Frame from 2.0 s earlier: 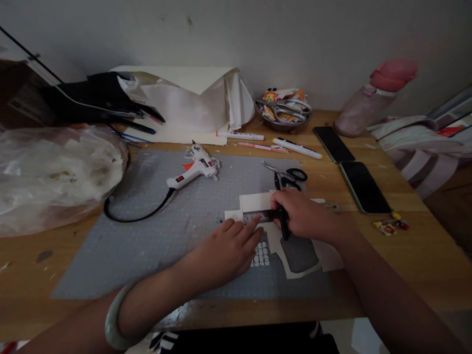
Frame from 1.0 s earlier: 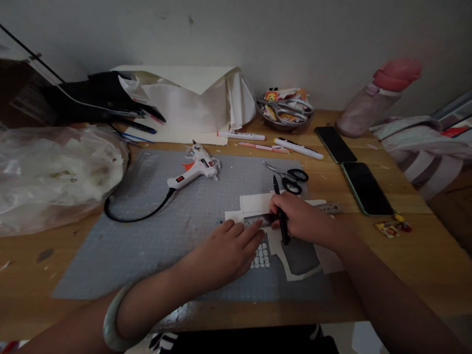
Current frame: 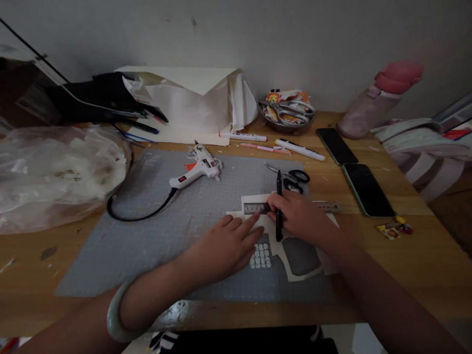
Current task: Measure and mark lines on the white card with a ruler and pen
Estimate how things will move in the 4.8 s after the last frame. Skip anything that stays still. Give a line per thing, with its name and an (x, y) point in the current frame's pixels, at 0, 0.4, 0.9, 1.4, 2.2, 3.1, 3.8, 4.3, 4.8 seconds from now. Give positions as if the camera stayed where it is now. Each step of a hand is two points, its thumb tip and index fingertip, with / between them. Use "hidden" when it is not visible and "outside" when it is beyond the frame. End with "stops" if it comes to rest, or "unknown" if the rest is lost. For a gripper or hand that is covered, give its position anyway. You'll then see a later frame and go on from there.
steel ruler: (291, 208) (291, 206) (287, 197) stops
black pen: (280, 206) (283, 204) (286, 199) (285, 200) (285, 200) (296, 190) (275, 190) (274, 190) (282, 186)
left hand: (253, 247)/(262, 232) (251, 244)/(258, 220) stops
right hand: (278, 211)/(272, 215) (287, 209)/(275, 209) (289, 203)/(279, 204) (290, 203)/(278, 205) (290, 205)/(276, 204) (281, 184)/(271, 186) (261, 191)/(264, 193) (260, 191)/(264, 193) (265, 186)/(270, 190)

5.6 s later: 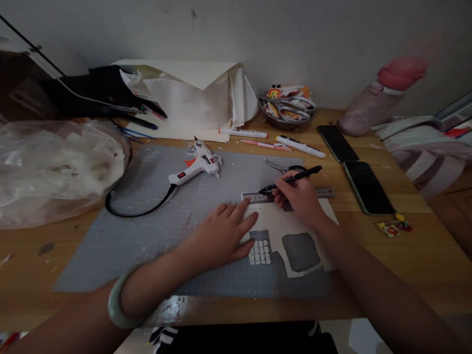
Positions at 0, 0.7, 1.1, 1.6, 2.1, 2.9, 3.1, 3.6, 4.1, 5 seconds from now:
steel ruler: (288, 195) (288, 196) (288, 195) (287, 195) (288, 195) (290, 208) (292, 210) (298, 214) (286, 221) (262, 223)
black pen: (291, 180) (292, 180) (292, 180) (297, 176) (283, 191) (285, 194) (287, 195) (294, 192) (297, 188) (272, 195)
right hand: (273, 180)/(281, 183) (275, 181)/(283, 183) (275, 181)/(283, 183) (280, 176)/(285, 178) (268, 204)/(270, 196) (272, 206)/(278, 198) (273, 208)/(279, 200) (279, 201)/(288, 195) (276, 185)/(287, 188) (258, 204)/(261, 198)

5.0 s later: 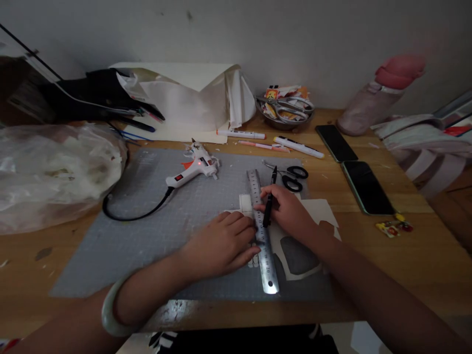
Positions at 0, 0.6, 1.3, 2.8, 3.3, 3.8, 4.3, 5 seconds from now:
black pen: (270, 197) (279, 195) (289, 193) (290, 192) stops
left hand: (259, 250)/(251, 240) (260, 301)/(275, 265) (260, 303)/(268, 269) (258, 302)/(265, 275) (261, 306)/(265, 274) (261, 307)/(265, 276) (261, 306)/(266, 275) (260, 302)/(273, 276)
right hand: (256, 205)/(259, 199) (265, 193)/(264, 194) (275, 185)/(269, 189) (279, 183)/(269, 191) (276, 184)/(272, 194) (276, 184)/(272, 195) (277, 184)/(272, 193) (279, 184)/(273, 202)

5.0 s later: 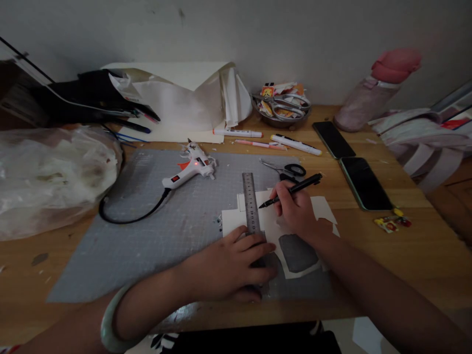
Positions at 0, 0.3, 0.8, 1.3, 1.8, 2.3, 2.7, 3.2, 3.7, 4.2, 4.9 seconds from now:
left hand: (259, 301)/(272, 275) (260, 302)/(273, 272) (261, 304)/(272, 268) (260, 303)/(271, 265) (260, 301)/(272, 266) (260, 302)/(272, 266) (260, 302)/(272, 266) (260, 302)/(272, 265) (260, 302)/(272, 266) (260, 302)/(272, 266) (264, 300)/(264, 261)
right hand: (276, 183)/(271, 201) (275, 183)/(270, 201) (274, 184)/(270, 202) (274, 184)/(270, 202) (274, 183)/(271, 199) (275, 181)/(270, 196) (275, 181)/(271, 194) (274, 181)/(270, 192) (275, 181)/(270, 192) (276, 181)/(271, 197) (267, 187)/(272, 193)

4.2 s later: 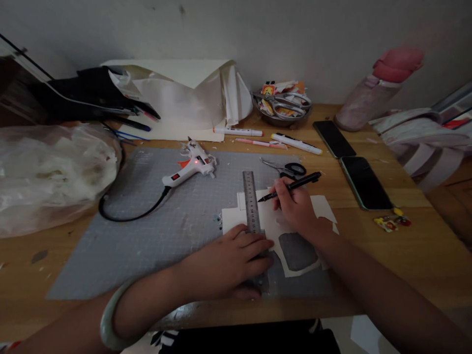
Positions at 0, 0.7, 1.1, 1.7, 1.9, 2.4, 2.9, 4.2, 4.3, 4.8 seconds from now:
steel ruler: (254, 225) (248, 224) (248, 224) (248, 225) (248, 225) (247, 218) (246, 218) (209, 218) (208, 216) (246, 200)
black pen: (290, 187) (291, 188) (290, 188) (291, 188) (291, 188) (292, 188) (291, 189) (299, 203) (292, 210) (303, 182)
left hand: (260, 300)/(272, 264) (263, 298)/(264, 259) (263, 298)/(264, 259) (262, 297)/(265, 260) (262, 298)/(264, 260) (258, 270)/(257, 266) (253, 285)/(258, 249) (254, 239)/(253, 234) (250, 230)/(252, 226) (235, 209)/(240, 203)
right hand: (276, 180)/(271, 196) (267, 186)/(272, 191) (267, 186)/(271, 192) (268, 187)/(273, 192) (268, 187)/(274, 192) (269, 187)/(274, 192) (268, 186)/(270, 192) (276, 198)/(278, 202) (267, 219)/(276, 210) (286, 178)/(293, 179)

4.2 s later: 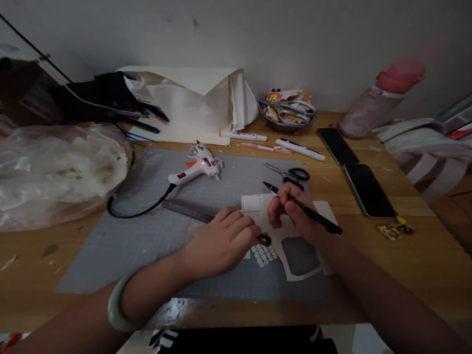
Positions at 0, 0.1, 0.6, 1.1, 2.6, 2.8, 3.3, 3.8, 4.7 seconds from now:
steel ruler: (214, 219) (214, 217) (250, 203) (249, 202) (243, 207) stops
black pen: (302, 207) (295, 214) (306, 187) (297, 187) (278, 204) stops
left hand: (258, 241)/(257, 237) (254, 232)/(256, 228) (239, 211)/(243, 205) (233, 209)/(239, 207) (234, 212)/(237, 208) (235, 211)/(238, 209) (234, 215)/(237, 210) (231, 213)/(237, 210) (234, 212)/(238, 204)
right hand: (281, 201)/(282, 206) (271, 222)/(280, 214) (290, 183)/(296, 184) (289, 187)/(287, 184) (266, 210)/(268, 202) (268, 208)/(268, 201) stops

